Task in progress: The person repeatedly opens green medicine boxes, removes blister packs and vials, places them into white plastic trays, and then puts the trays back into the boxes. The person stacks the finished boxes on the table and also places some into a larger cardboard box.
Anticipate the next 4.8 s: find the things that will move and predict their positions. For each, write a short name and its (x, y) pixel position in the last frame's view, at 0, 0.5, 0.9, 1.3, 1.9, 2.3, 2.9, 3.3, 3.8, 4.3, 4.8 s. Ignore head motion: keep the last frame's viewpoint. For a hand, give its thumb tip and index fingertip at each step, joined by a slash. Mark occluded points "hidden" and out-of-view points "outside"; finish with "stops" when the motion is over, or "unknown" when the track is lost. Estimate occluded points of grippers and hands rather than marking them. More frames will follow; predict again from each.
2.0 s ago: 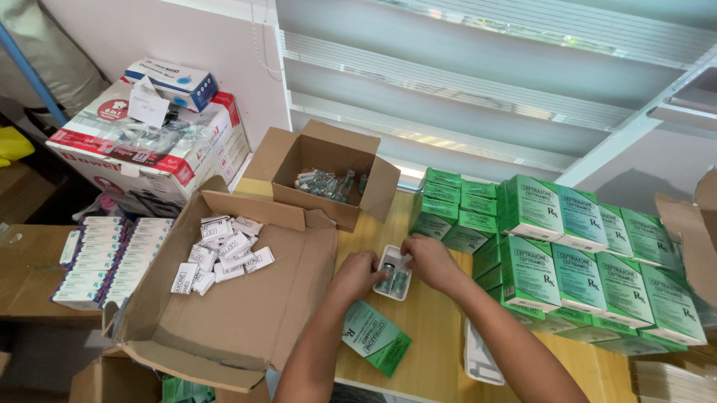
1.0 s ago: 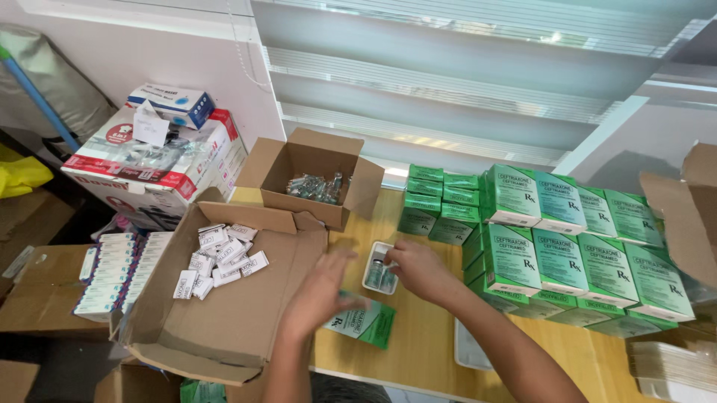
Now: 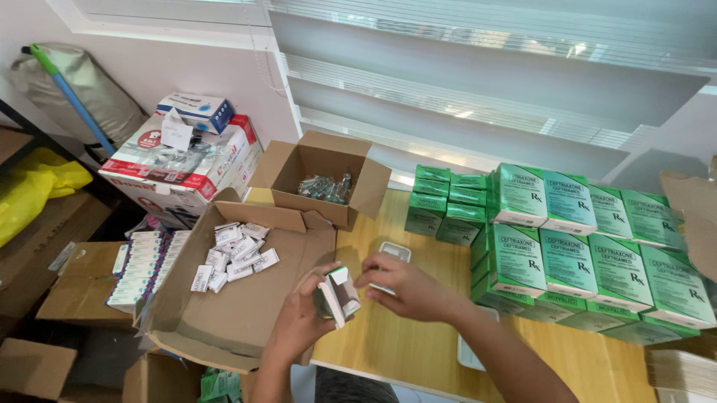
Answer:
green medicine box: (337, 296) (334, 286) (337, 287) (344, 298) (366, 310) (340, 292) (338, 284) (367, 290) (358, 284) (340, 301) (340, 301)
white plastic tray with vials: (392, 257) (392, 257) (392, 257) (392, 257) (392, 257) (386, 271) (376, 265) (385, 280) (396, 270) (393, 258) (384, 270)
dark-capped glass vial: (379, 272) (379, 272) (379, 272) (379, 272) (379, 273) (380, 273) (368, 259) (379, 275) (391, 263) (393, 248) (383, 261)
left hand: (351, 314)/(323, 275) (351, 305)/(317, 263) (362, 324)/(320, 262) (364, 319)/(328, 270) (377, 333)/(354, 286) (359, 317)/(327, 269) (348, 305)/(326, 259) (362, 311)/(362, 262) (358, 315)/(349, 259) (271, 264)/(262, 244) (289, 278)/(284, 259)
right hand: (371, 299)/(358, 285) (367, 314)/(366, 310) (358, 317)/(365, 307) (371, 296)/(358, 292) (360, 277)/(361, 272) (403, 266)/(375, 244) (392, 284)/(382, 245) (379, 295)/(371, 260) (403, 289)/(401, 247) (400, 275)/(411, 238) (387, 285)/(397, 249)

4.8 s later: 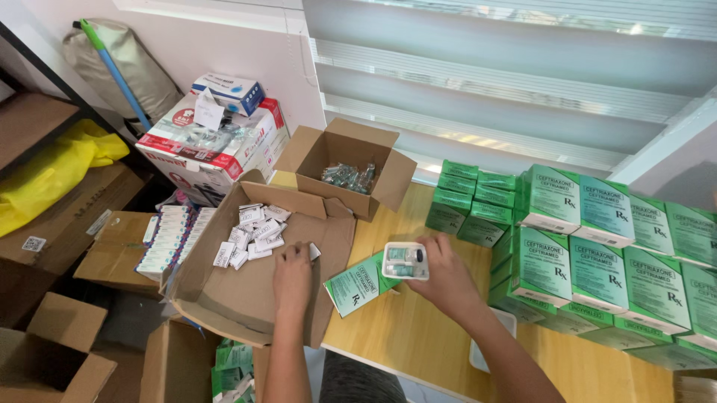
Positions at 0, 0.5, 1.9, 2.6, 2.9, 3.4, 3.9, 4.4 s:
green medicine box: (358, 284) (358, 284) (380, 279) (376, 283) (375, 289) (378, 282) (368, 287) (378, 293)
white plastic tray with vials: (406, 261) (395, 271) (418, 261) (409, 280) (405, 283) (392, 284) (380, 285) hidden
folded white leaflet: (311, 252) (390, 266) (420, 263) (409, 280) (405, 283) hidden hidden hidden
left hand: (309, 263)/(306, 245) (381, 263)/(385, 253) (391, 301)/(371, 255) (395, 304)/(377, 271) (398, 310)/(377, 278) (395, 302)/(367, 276) (383, 298)/(356, 280) (383, 306)/(388, 278)
right hand: (406, 278)/(419, 244) (393, 295)/(402, 249) (427, 260)/(431, 239) (413, 278)/(414, 257) (412, 282)/(411, 260) (406, 278)/(403, 252) (371, 327)/(389, 261) (370, 322)/(387, 270)

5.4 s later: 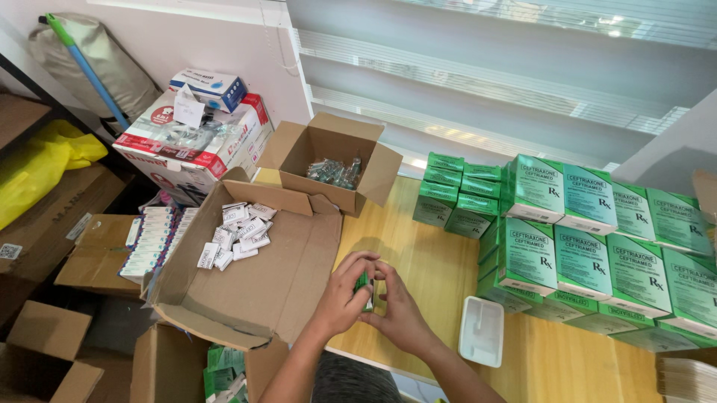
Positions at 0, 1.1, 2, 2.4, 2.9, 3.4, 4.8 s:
green medicine box: (363, 289) (397, 267) (477, 230) (463, 233) stops
white plastic tray: (482, 331) (482, 331) (482, 331) (480, 314) (379, 286) (386, 301) (364, 287)
white plastic tray: hidden hidden hidden hidden (378, 281) (385, 291) (401, 271)
white plastic tray: hidden hidden hidden hidden (381, 282) (390, 294) (406, 272)
left hand: (367, 287)/(367, 278) (383, 270)/(387, 241) (459, 236)/(461, 206) (427, 274)/(420, 244) (375, 289)/(373, 267) (385, 296)/(382, 271) (407, 282)/(395, 248)
right hand: (356, 316)/(373, 263) (400, 303)/(407, 276) (403, 310)/(411, 286) (443, 318)/(469, 320) (389, 303)/(391, 302) (402, 300)/(400, 307) (419, 283)/(411, 286)

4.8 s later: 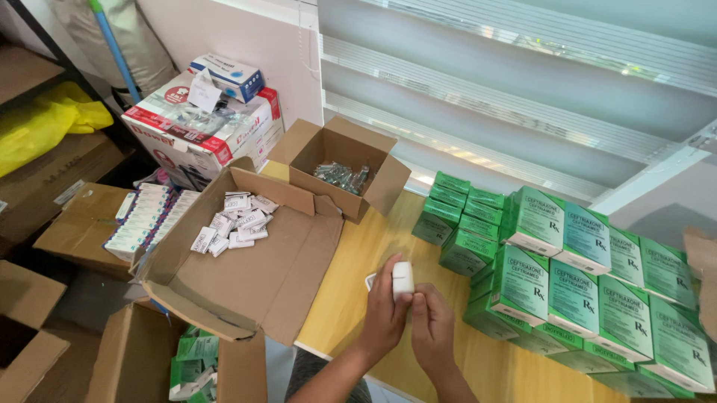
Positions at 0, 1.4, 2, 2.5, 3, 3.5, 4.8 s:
white plastic tray: (401, 280) (399, 304) (402, 309) (403, 301) (395, 302) (314, 276) (366, 301)
white plastic tray: (406, 281) (410, 304) (413, 310) (414, 302) (408, 303) (429, 266) (431, 240)
left hand: (407, 291)/(398, 256) (414, 334)/(403, 283) (413, 341)/(407, 292) (417, 331)/(408, 282) (413, 323)/(400, 281) (328, 290)/(307, 249) (63, 390)/(67, 377)
right hand: (417, 294)/(408, 296) (421, 296)/(411, 305) (426, 301)/(416, 306) (421, 290)/(415, 296) (415, 289)/(413, 297) (456, 263)/(447, 270) (189, 379)/(171, 375)

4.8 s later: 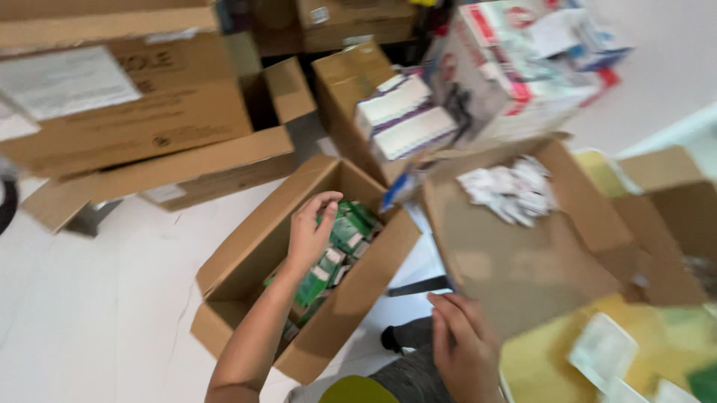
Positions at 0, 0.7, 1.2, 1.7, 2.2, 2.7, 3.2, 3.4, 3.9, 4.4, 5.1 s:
white plastic tray: (623, 394) (623, 394) (623, 394) (623, 394) (623, 394) (623, 394) (623, 394) (623, 394) (623, 394) (623, 394) outside
green medicine box: hidden hidden (329, 268) (340, 241) (623, 393) outside outside outside outside outside outside
left hand: (332, 204)/(337, 196) (323, 280)/(326, 276) (316, 262)/(317, 258) (285, 217)/(288, 212) outside outside outside outside outside outside outside
right hand: (437, 311)/(435, 297) (320, 291)/(320, 287) (333, 288)/(332, 281) (344, 271)/(364, 234) outside outside outside outside outside outside outside

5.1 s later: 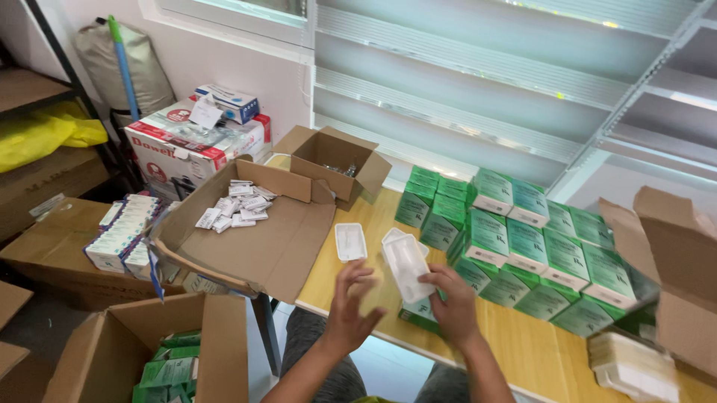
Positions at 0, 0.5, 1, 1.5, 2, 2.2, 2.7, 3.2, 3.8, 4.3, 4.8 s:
white plastic tray: (409, 269) (351, 242) (308, 233) (308, 238) (316, 221) (337, 229) (391, 248) (424, 259) (448, 262) (502, 250) (590, 281)
clear glass ampoule: hidden hidden hidden (347, 159) (334, 192) (343, 237) (397, 259) (431, 273) (448, 276) (500, 261) (580, 300)
left hand: (386, 302)/(373, 275) (335, 234)/(359, 241) (280, 236)/(308, 225) (280, 244)/(304, 236) (296, 229)/(320, 219) (315, 237)/(342, 227) (367, 249)/(394, 245) (397, 257)/(424, 255) (415, 261)/(443, 262) (466, 253)/(489, 254) (554, 276)/(582, 282)
right hand: (431, 289)/(424, 277) (361, 226)/(349, 226) (353, 150)/(352, 150) (354, 148)/(353, 146) (345, 170)/(346, 169) (352, 215)/(352, 212) (406, 240)/(402, 229) (434, 273)/(440, 260) (453, 272)/(440, 231) (501, 258)/(492, 222) (713, 257)/outside

